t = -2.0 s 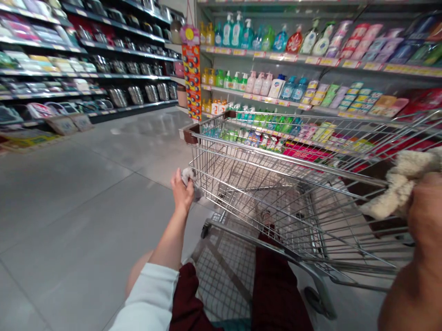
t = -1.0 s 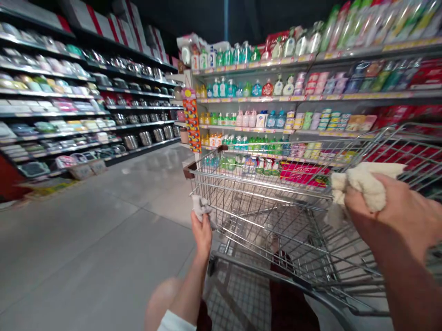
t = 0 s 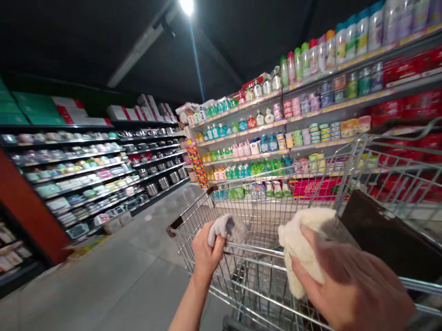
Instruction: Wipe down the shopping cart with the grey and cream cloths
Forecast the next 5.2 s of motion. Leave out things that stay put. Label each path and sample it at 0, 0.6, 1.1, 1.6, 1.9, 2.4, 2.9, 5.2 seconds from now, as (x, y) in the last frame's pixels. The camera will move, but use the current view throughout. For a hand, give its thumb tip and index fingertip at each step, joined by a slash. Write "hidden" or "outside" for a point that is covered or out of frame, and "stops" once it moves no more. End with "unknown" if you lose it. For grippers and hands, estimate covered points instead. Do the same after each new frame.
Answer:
grey cloth: (227, 229) (226, 227) (234, 225) (204, 226) (184, 224) (204, 223) (216, 240) hidden
cream cloth: (304, 244) (311, 243) (319, 237) (314, 237) (308, 236) (305, 236) (305, 233) (360, 239)
left hand: (218, 234)/(220, 227) (224, 234)/(226, 228) (230, 232)/(229, 230) (200, 229)/(202, 228) (179, 223)/(182, 228) (210, 220)/(211, 231) (210, 219)/(213, 229) (204, 223)/(210, 231)
right hand: (301, 250)/(304, 230) (308, 254)/(313, 231) (308, 241)/(326, 221) (306, 244)/(322, 222) (301, 246)/(315, 225) (299, 239)/(310, 225) (296, 241)/(307, 227) (358, 261)/(348, 235)

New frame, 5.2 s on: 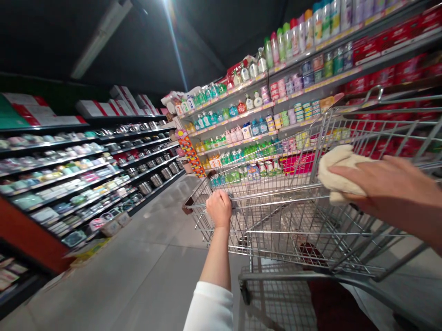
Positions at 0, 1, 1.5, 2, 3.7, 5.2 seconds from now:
cream cloth: (340, 171) (297, 183) (312, 179) (329, 174) hidden (374, 164)
right hand: (339, 185)/(332, 171) (305, 195)/(292, 181) unknown

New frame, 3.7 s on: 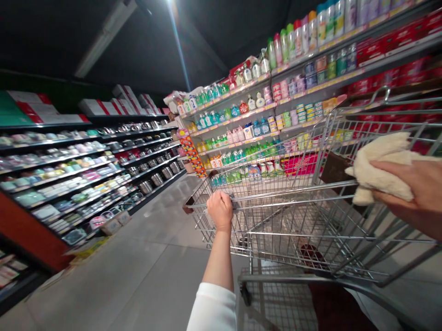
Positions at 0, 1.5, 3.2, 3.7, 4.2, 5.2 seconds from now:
cream cloth: hidden (380, 166) hidden hidden hidden (407, 178)
left hand: (221, 194)/(226, 201) (223, 190)/(228, 196) (312, 179)/(303, 183) (313, 182)/(299, 181) (310, 186)/(298, 186) (273, 182)/(268, 192)

